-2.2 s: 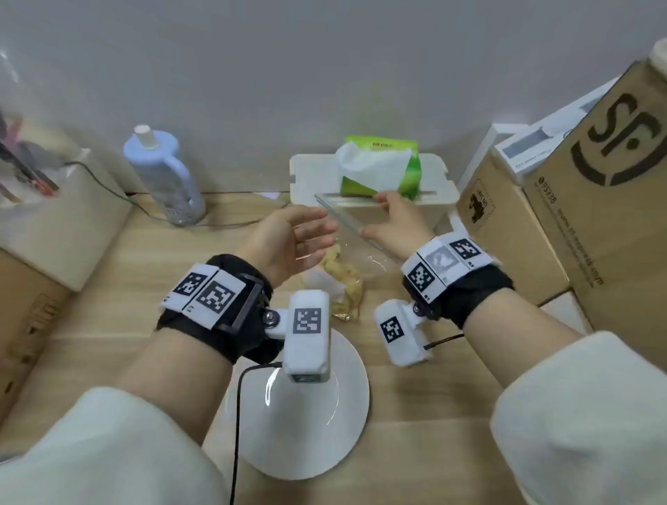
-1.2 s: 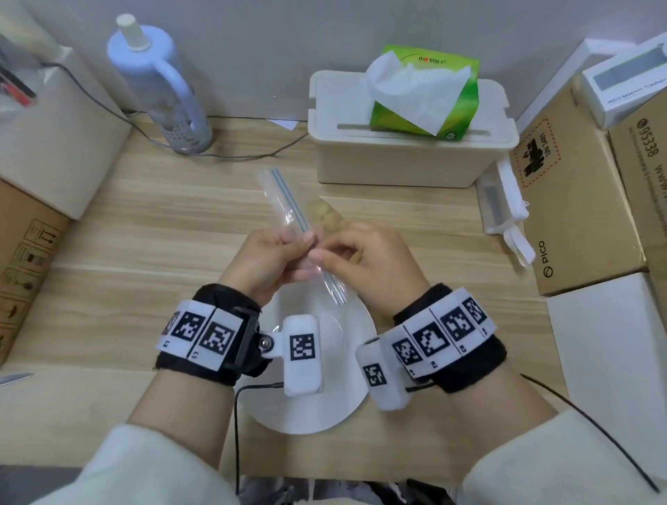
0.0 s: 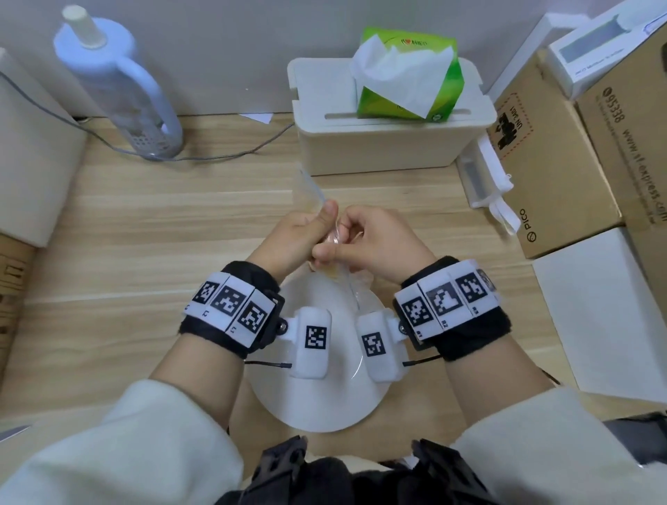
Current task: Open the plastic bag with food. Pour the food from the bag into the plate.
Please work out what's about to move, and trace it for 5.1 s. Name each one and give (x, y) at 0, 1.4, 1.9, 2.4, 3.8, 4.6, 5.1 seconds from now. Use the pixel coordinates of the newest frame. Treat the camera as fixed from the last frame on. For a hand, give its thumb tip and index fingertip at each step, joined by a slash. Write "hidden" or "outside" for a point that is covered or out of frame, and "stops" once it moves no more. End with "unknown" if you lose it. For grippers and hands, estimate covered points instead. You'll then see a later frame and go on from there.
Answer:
clear zip plastic bag: (325, 221) (343, 212) (358, 208) (415, 185) (382, 330) (377, 316) (366, 307)
yellow diced food chunks: (329, 270) (343, 237) (349, 237) (420, 207) (399, 320) (354, 339) (341, 331)
left hand: (336, 192)/(333, 249) (292, 193)/(300, 171) (324, 148)/(340, 169) (364, 116)/(393, 132) (294, 296)/(304, 289) (292, 296)/(294, 296) (286, 295)/(285, 298)
right hand: (314, 247)/(339, 247) (385, 174)/(371, 161) (390, 215)/(371, 228) (411, 214)/(392, 211) (403, 369)/(439, 283) (396, 339)/(431, 287) (375, 352)/(403, 260)

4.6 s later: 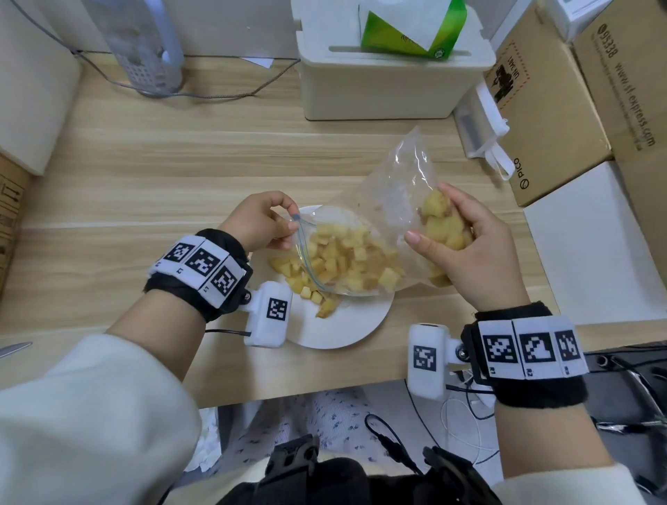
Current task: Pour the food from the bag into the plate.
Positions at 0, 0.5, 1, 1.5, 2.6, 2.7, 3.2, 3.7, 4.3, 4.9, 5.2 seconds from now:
clear zip plastic bag: (380, 227) (371, 217) (367, 228) (368, 231) (362, 203) (360, 203) (352, 202) (353, 186) (349, 174) (348, 166) (347, 172)
yellow diced food chunks: (356, 260) (343, 251) (339, 259) (340, 268) (332, 274) (331, 273) stops
left hand: (296, 222)/(299, 218) (290, 220)/(290, 220) (290, 230)/(292, 228) (286, 240)/(288, 239) (286, 233)/(288, 232) (285, 234)/(287, 232) (281, 234)/(282, 233) (274, 230)/(276, 229) (267, 218)/(268, 217) (264, 215)/(266, 212) (267, 210)/(268, 208)
right hand: (401, 236)/(436, 178) (382, 237)/(410, 155) (397, 219)/(406, 173) (415, 215)/(419, 183) (387, 242)/(403, 156) (393, 262)/(411, 157) (411, 201)/(434, 145) (430, 180)/(444, 142) (430, 158)/(443, 123) (424, 133)/(446, 88) (430, 126)/(445, 114)

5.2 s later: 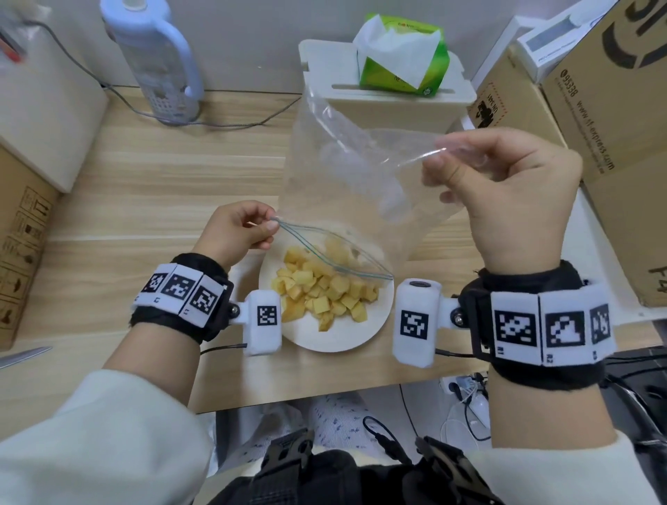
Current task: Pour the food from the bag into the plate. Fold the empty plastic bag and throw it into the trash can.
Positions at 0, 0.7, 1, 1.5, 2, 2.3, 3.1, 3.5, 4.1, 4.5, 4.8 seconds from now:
clear zip plastic bag: (352, 187) (369, 173) (381, 192) (394, 116) (356, 69) (395, 100) (351, 161) (356, 149) (345, 152) (348, 141) (341, 178)
left hand: (278, 223)/(279, 221) (258, 172)/(262, 178) (291, 112)/(292, 117) (331, 122)/(329, 125) (281, 88)/(288, 89) (281, 79)/(263, 53) (273, 186)/(273, 189) (275, 188)/(279, 190) (277, 183)/(270, 184) (277, 176)/(269, 179) (289, 182)/(281, 184)
right hand: (421, 150)/(432, 141) (445, 171)/(464, 162) (436, 161)/(439, 152) (487, 78)/(467, 112) (411, 167)/(407, 106) (462, 172)/(460, 122) (448, 149)/(460, 134) (460, 120)/(466, 112) (434, 121)/(435, 118) (365, 231)/(360, 210) (366, 234)/(373, 221)

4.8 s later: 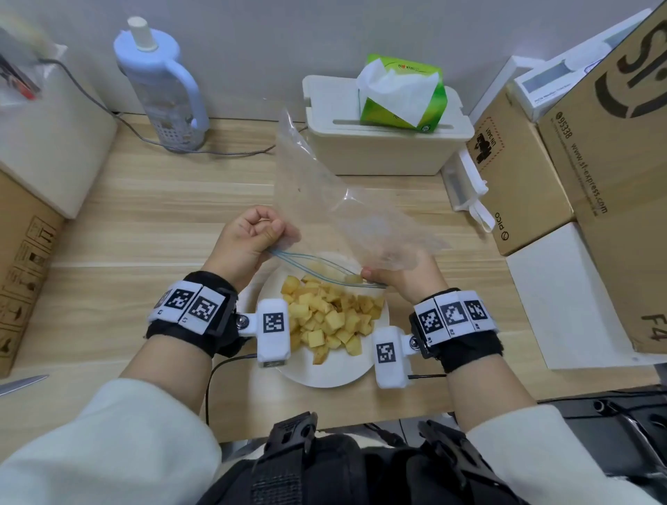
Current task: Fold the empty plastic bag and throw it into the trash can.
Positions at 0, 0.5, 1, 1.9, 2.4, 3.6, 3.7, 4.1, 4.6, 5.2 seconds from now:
clear zip plastic bag: (339, 217) (367, 180) (377, 167) (326, 140) (356, 202) (348, 195) (351, 191) (362, 217) (364, 162) (335, 216)
left hand: (287, 221)/(279, 222) (291, 204)/(295, 201) (299, 183)/(307, 176) (347, 134)/(349, 121) (309, 169)/(321, 180) (275, 174)/(293, 159) (277, 182)/(296, 176) (300, 200)/(302, 181) (296, 179)/(277, 159) (312, 189)/(315, 198)
right hand: (362, 271)/(369, 258) (376, 235)/(369, 243) (454, 193)/(451, 195) (332, 235)/(314, 196) (418, 158)/(419, 164) (415, 177)/(402, 158) (414, 185)/(407, 178) (427, 193)/(430, 187) (391, 155)/(373, 148) (351, 216)/(347, 205)

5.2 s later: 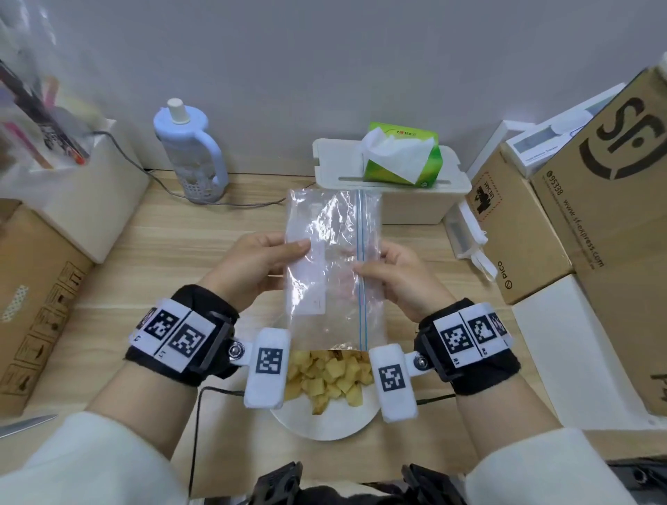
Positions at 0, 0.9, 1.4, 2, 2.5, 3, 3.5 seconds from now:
clear zip plastic bag: (333, 269) (337, 278) (334, 258) (274, 290) outside outside hidden
left hand: (312, 245)/(315, 253) (279, 240)/(306, 252) (319, 261)/(311, 210) (281, 296)/(268, 278) outside outside outside
right hand: (349, 268)/(345, 259) (370, 264)/(361, 262) (356, 263)/(363, 221) (284, 277)/(286, 281) outside outside outside

